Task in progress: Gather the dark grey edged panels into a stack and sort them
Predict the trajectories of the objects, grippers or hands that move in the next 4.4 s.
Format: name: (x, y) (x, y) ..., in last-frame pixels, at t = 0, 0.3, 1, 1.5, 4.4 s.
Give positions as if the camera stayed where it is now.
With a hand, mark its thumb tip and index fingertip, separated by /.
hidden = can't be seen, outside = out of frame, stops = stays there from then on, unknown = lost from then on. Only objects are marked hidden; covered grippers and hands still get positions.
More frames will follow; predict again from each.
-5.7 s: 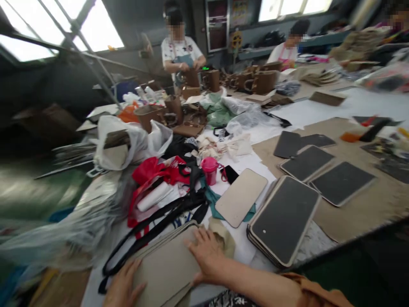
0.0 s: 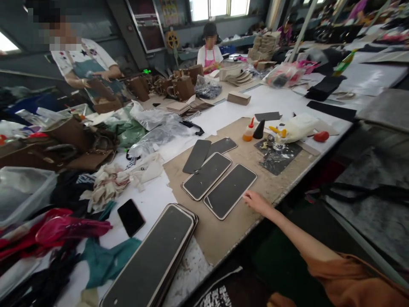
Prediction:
dark grey edged panel with centre fleck: (231, 190) (231, 190) (233, 189) (233, 181) (231, 183)
plain dark grey sheet: (197, 156) (197, 156) (197, 156) (197, 156) (185, 159)
right hand: (245, 197)/(244, 201) (257, 194)/(256, 198) (252, 171)/(254, 173) (249, 162)/(254, 165) (231, 145)/(234, 143)

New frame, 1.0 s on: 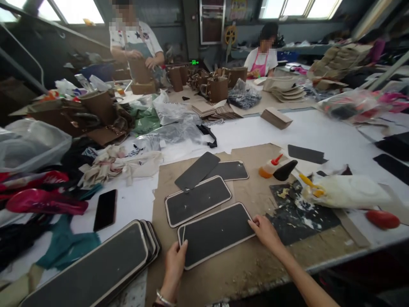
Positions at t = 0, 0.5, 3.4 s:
dark grey edged panel with centre fleck: (216, 234) (218, 227) (217, 225)
plain dark grey sheet: (197, 171) (197, 171) (183, 170)
left hand: (189, 239)/(186, 244) (184, 236)/(184, 244) (177, 183)/(168, 186)
right hand: (250, 220)/(252, 224) (249, 213)/(255, 218) (240, 172)/(244, 172)

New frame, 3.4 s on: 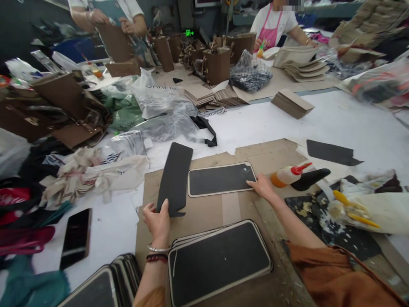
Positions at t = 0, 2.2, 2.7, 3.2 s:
dark grey edged panel with corner mark: (222, 179) (222, 267) (215, 274) outside
plain dark grey sheet: (175, 179) (166, 183) stops
left hand: (167, 201)/(155, 205) (181, 271)/(179, 265) (182, 296)/(176, 278) outside
right hand: (248, 181)/(254, 181) (253, 242)/(256, 248) unknown

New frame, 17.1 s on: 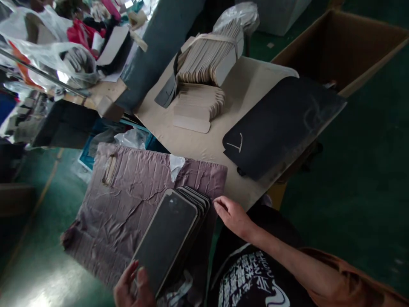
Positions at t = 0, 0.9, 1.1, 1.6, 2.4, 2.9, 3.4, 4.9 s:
stack of dark grey edged panels: (171, 239) (175, 231) (174, 230) (180, 219) (182, 214) (182, 213) (182, 212) (183, 208)
dark grey edged panel with corner mark: (163, 239) (164, 242) (163, 243) (160, 237) (167, 229) (166, 230) (161, 228) (161, 223)
left hand: (139, 268)/(132, 264) (181, 237)/(175, 224) (184, 237)/(174, 224) (190, 233)/(173, 223) (194, 227)/(180, 207) (183, 221)/(174, 204) (184, 223)/(180, 205) (182, 220)/(177, 205)
right hand: (215, 203)/(212, 206) (199, 219)/(194, 208) (196, 222)/(191, 211) (193, 221)/(187, 213) (201, 215)/(195, 204) (199, 213)/(194, 204) (197, 213)/(190, 204) (192, 214)/(185, 206)

